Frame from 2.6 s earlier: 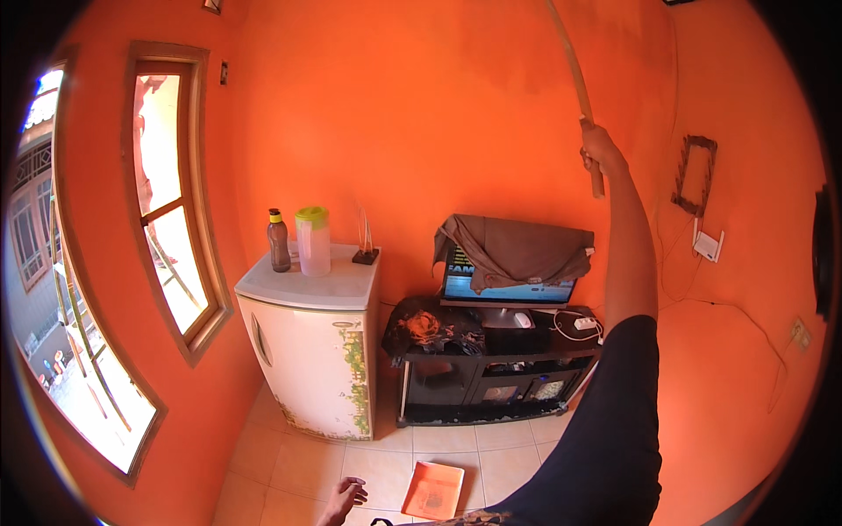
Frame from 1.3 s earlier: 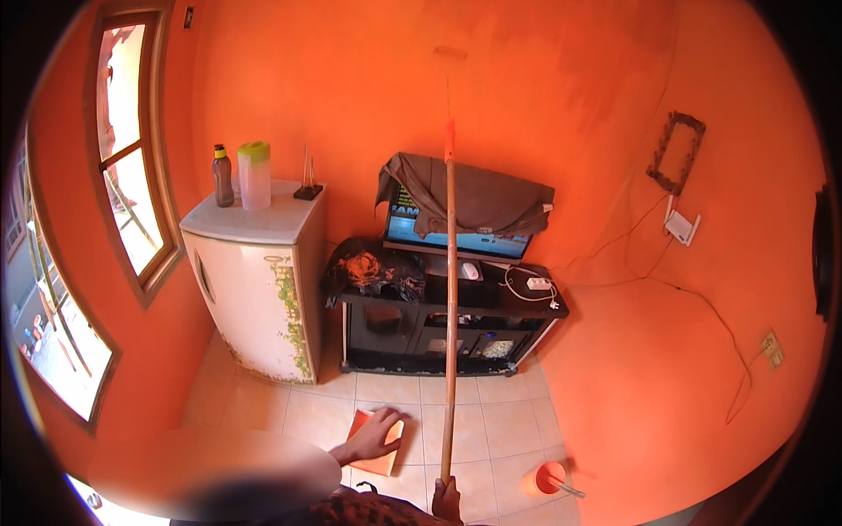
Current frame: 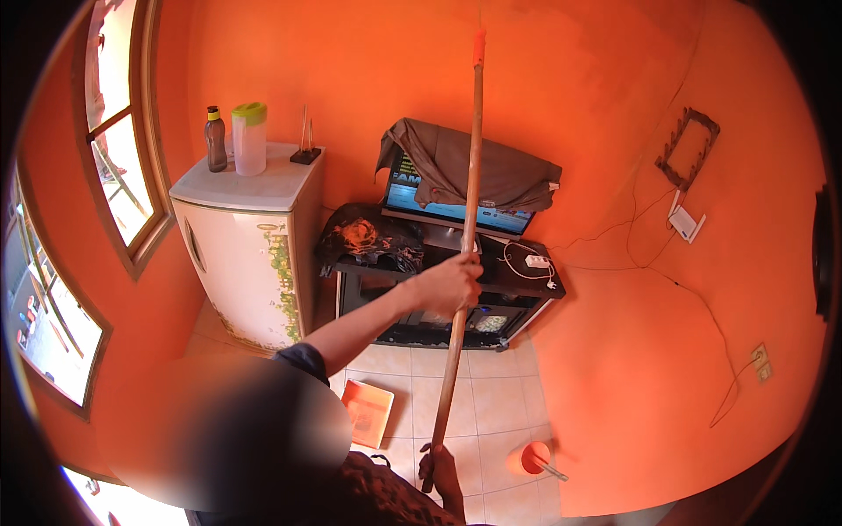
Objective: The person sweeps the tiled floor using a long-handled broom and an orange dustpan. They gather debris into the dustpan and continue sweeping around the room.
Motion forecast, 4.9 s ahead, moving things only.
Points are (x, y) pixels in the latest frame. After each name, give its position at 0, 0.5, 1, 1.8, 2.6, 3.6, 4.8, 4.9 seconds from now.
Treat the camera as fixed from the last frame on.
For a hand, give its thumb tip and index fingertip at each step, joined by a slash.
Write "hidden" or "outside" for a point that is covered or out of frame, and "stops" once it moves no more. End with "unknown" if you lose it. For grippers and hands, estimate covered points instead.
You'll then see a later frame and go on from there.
paint roller on a long wooden pole: (470, 230) (454, 250) (470, 255) (487, 218) (481, 212) (464, 209) (440, 227) (439, 239)
left hand: (457, 310)/(455, 306) (446, 343)/(440, 341) (466, 343)/(462, 341) (488, 298)/(486, 295) (476, 292)/(474, 287) (457, 293)/(458, 288) (436, 316)/(434, 310) (434, 328)/(431, 323)
right hand: (438, 445)/(423, 453) (424, 471)/(417, 482) (439, 482)/(438, 492) (467, 436)/(461, 453) (458, 428)/(449, 447) (435, 432)/(431, 444) (424, 451)/(420, 466) (419, 462)/(419, 475)

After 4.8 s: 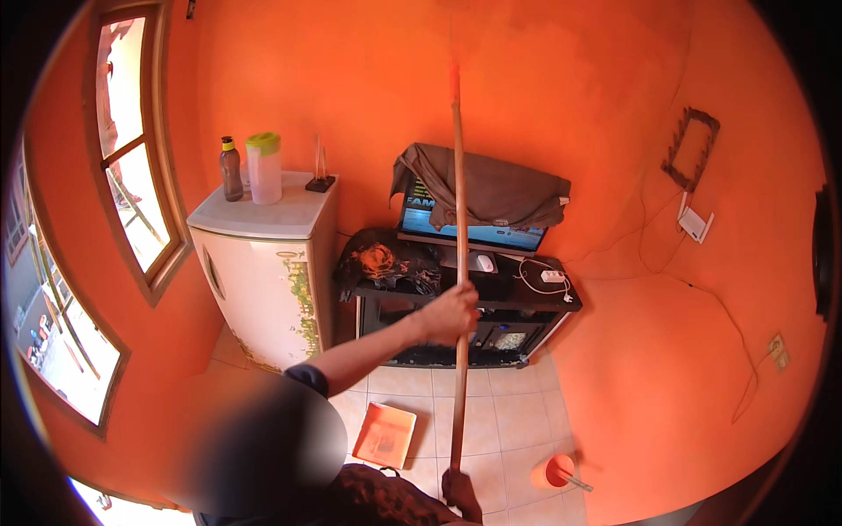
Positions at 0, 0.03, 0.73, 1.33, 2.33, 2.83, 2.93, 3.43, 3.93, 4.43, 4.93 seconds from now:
paint roller on a long wooden pole: (462, 243) (462, 255) (478, 178) (467, 211) (456, 266) (479, 223) (481, 193) (469, 88) (468, 5) (485, 15) (478, 173)
left hand: (462, 329)/(459, 324) (460, 342)/(457, 337) (477, 245)/(475, 240) (462, 289)/(462, 283) (464, 376)/(460, 375) (435, 351)/(443, 334) (400, 371)/(405, 353) (312, 416)/(311, 410) (274, 398)/(273, 393) (283, 406)/(283, 402) (281, 487)/(278, 480)
right hand: (451, 464)/(447, 479) (446, 475)/(445, 488) (464, 422)/(454, 424) (450, 453)/(441, 454) (446, 499)/(453, 497) (479, 439)/(464, 461) (479, 418)/(462, 441) (463, 274)/(445, 303) (482, 142)/(469, 180) (500, 156)/(487, 193) (463, 391)/(447, 415)

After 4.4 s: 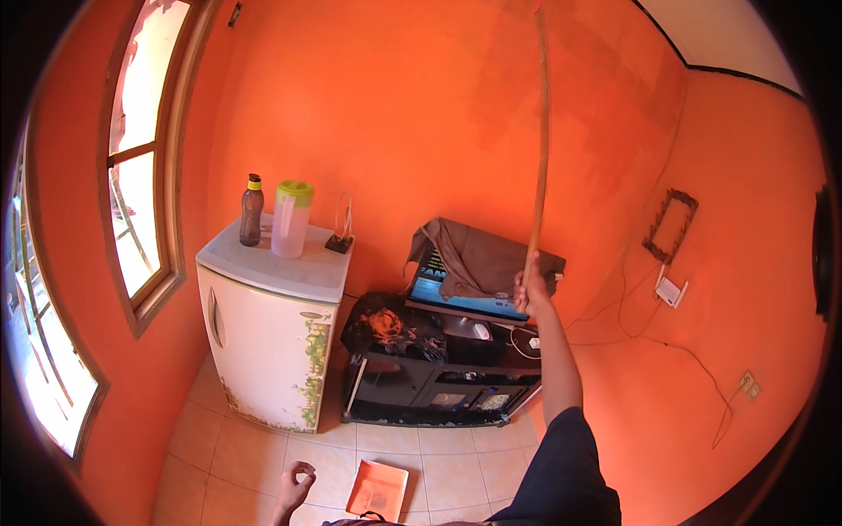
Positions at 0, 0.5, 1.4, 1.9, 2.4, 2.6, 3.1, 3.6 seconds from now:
paint roller on a long wooden pole: (545, 125) (506, 261) (483, 347) (511, 263) (515, 148) (510, 152) (459, 286) (441, 346)
left hand: (314, 476)/(313, 472) outside outside outside outside outside outside (452, 504)/(450, 508)
right hand: (539, 254)/(522, 283) (489, 450)/(473, 472) (488, 522)/outside (504, 441)/(493, 464) (494, 301)/(477, 328) (489, 303)/(474, 330) (450, 475)/(441, 493) outside

